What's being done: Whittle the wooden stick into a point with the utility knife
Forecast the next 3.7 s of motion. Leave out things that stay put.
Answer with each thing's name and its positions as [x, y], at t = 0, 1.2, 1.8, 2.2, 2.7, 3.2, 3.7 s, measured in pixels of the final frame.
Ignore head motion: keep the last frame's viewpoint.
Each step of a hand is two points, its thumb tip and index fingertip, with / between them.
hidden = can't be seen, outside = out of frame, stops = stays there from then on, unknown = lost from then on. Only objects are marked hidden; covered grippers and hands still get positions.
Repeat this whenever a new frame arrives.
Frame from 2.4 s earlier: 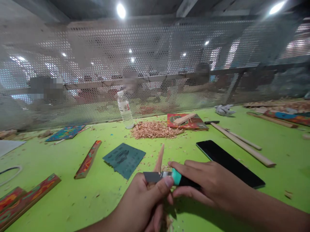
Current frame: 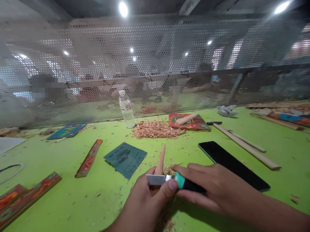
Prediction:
tapered wooden stick: [159, 171] [160, 172] [158, 177] [158, 180] [159, 173] [159, 176] [159, 169]
black and teal utility knife: [179, 180] [180, 180] [181, 168] [180, 175] [188, 152] [186, 157] [182, 164]
left hand: [179, 180]/[178, 183] [182, 185]/[179, 200] [178, 179]/[174, 187] [177, 175]/[173, 191] [172, 175]/[172, 181] [173, 173]/[172, 182] [167, 170]/[170, 185]
right hand: [178, 192]/[170, 177] [185, 191]/[171, 169] [181, 179]/[173, 160] [180, 186]/[171, 164] [188, 162]/[181, 143] [185, 165]/[178, 151] [182, 171]/[175, 159]

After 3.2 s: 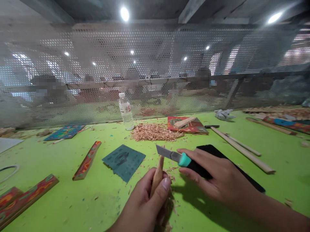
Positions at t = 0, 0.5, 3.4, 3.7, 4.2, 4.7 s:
tapered wooden stick: [157, 179] [158, 172] hidden [159, 176] [159, 184] [156, 180]
black and teal utility knife: [185, 160] [180, 167] [183, 165] [179, 179] [179, 180] [182, 169]
left hand: [172, 176]/[171, 186] [166, 173]/[169, 188] unknown
right hand: [184, 168]/[177, 153] [181, 174]/[173, 162] [183, 175]/[175, 154] [176, 190]/[170, 175] [181, 190]/[171, 171] [183, 179]/[174, 161]

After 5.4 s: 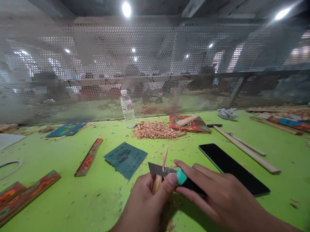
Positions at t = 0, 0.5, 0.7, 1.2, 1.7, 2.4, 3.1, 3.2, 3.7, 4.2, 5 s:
tapered wooden stick: [158, 180] [159, 175] [159, 177] [158, 181] [161, 178] [158, 181] [158, 179] [158, 179] [158, 170] [151, 184] [159, 190]
black and teal utility knife: [181, 177] [188, 162] [184, 168] [181, 179] [188, 166] [181, 178] [181, 179] [181, 178] [188, 159] [180, 165] [180, 166]
left hand: [177, 175]/[179, 189] [172, 172]/[174, 183] [175, 174]/[175, 179] [176, 176]/[173, 189] [179, 176]/[175, 189] [178, 172]/[167, 199] [176, 167]/[166, 203] [176, 168]/[167, 203] [167, 166]/[173, 185] [156, 165]/[157, 191] [163, 171]/[167, 182]
right hand: [182, 190]/[173, 166] [187, 172]/[182, 155] [183, 177]/[175, 160] [181, 188]/[172, 168] [187, 177]/[180, 155] [180, 191]/[172, 168] [183, 193]/[175, 172] [187, 188]/[177, 170] [191, 166]/[178, 158] [179, 171]/[171, 162] [181, 172]/[171, 166]

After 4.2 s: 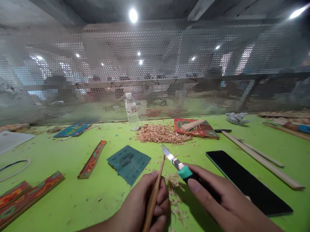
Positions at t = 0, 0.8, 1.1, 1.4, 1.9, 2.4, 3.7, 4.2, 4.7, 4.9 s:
tapered wooden stick: [155, 192] [163, 199] [166, 179] [162, 185] [161, 190] [162, 194] [161, 195] [161, 190] stops
black and teal utility knife: [185, 173] [186, 174] [186, 172] [186, 178] [185, 187] [188, 191] [187, 192] [187, 187] stops
left hand: [160, 171]/[160, 199] [167, 178]/[171, 191] [168, 175]/[167, 190] [179, 184]/[176, 190] [180, 185]/[171, 208] [184, 194]/[185, 195] [184, 192]/[178, 205] [183, 184]/[174, 208] [182, 187]/[172, 204] [183, 185]/[174, 205]
right hand: [185, 180]/[175, 169] [187, 181]/[175, 173] [184, 178]/[182, 186] [185, 187]/[176, 180] [186, 198]/[175, 191] [190, 203]/[170, 189] [190, 201]/[178, 190] [189, 198]/[175, 176] [192, 196]/[178, 184] [192, 197]/[176, 178]

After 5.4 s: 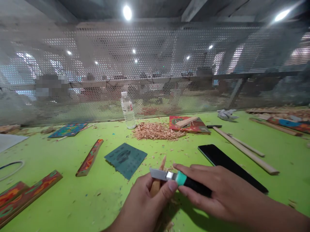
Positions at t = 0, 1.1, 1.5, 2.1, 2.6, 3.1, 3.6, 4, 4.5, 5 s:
black and teal utility knife: [181, 179] [184, 171] [182, 178] [185, 166] [183, 179] [186, 183] [190, 166] [187, 160] [180, 178] [180, 179]
left hand: [177, 179]/[172, 191] [176, 176]/[170, 193] [177, 174]/[172, 193] [176, 175]/[171, 193] [176, 172]/[170, 196] [179, 179]/[174, 199] [179, 175]/[170, 198] [179, 182]/[171, 191] [180, 183]/[177, 186] [177, 177]/[179, 189]
right hand: [183, 187]/[171, 173] [186, 177]/[174, 161] [183, 187]/[172, 168] [188, 173]/[177, 156] [186, 189]/[175, 168] [186, 190]/[174, 174] [193, 179]/[183, 155] [186, 168]/[179, 153] [181, 189]/[169, 177] [180, 188]/[169, 167]

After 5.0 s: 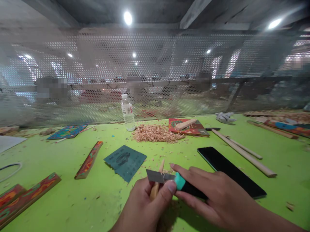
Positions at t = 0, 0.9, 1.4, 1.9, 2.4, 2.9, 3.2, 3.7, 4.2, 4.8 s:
tapered wooden stick: [156, 187] [156, 190] [155, 188] [155, 190] [157, 181] [155, 198] [162, 186] [162, 187] [161, 196] [161, 195]
black and teal utility knife: [179, 182] [179, 184] [183, 171] [181, 184] [187, 163] [193, 174] [189, 176] [189, 160] [187, 164] [186, 166]
left hand: [177, 179]/[178, 192] [178, 187]/[176, 195] [178, 183]/[175, 191] [180, 184]/[180, 199] [167, 178]/[172, 192] [157, 177]/[166, 208] [170, 187]/[167, 206] [172, 188]/[168, 208] [182, 197]/[174, 207] [180, 195]/[176, 204]
right hand: [180, 190]/[169, 169] [180, 196]/[168, 174] [183, 180]/[173, 161] [181, 194]/[169, 172] [185, 172]/[176, 156] [179, 162]/[175, 175] [177, 159]/[171, 171] [172, 163]/[188, 175] [171, 170]/[183, 181] [171, 170]/[176, 181]

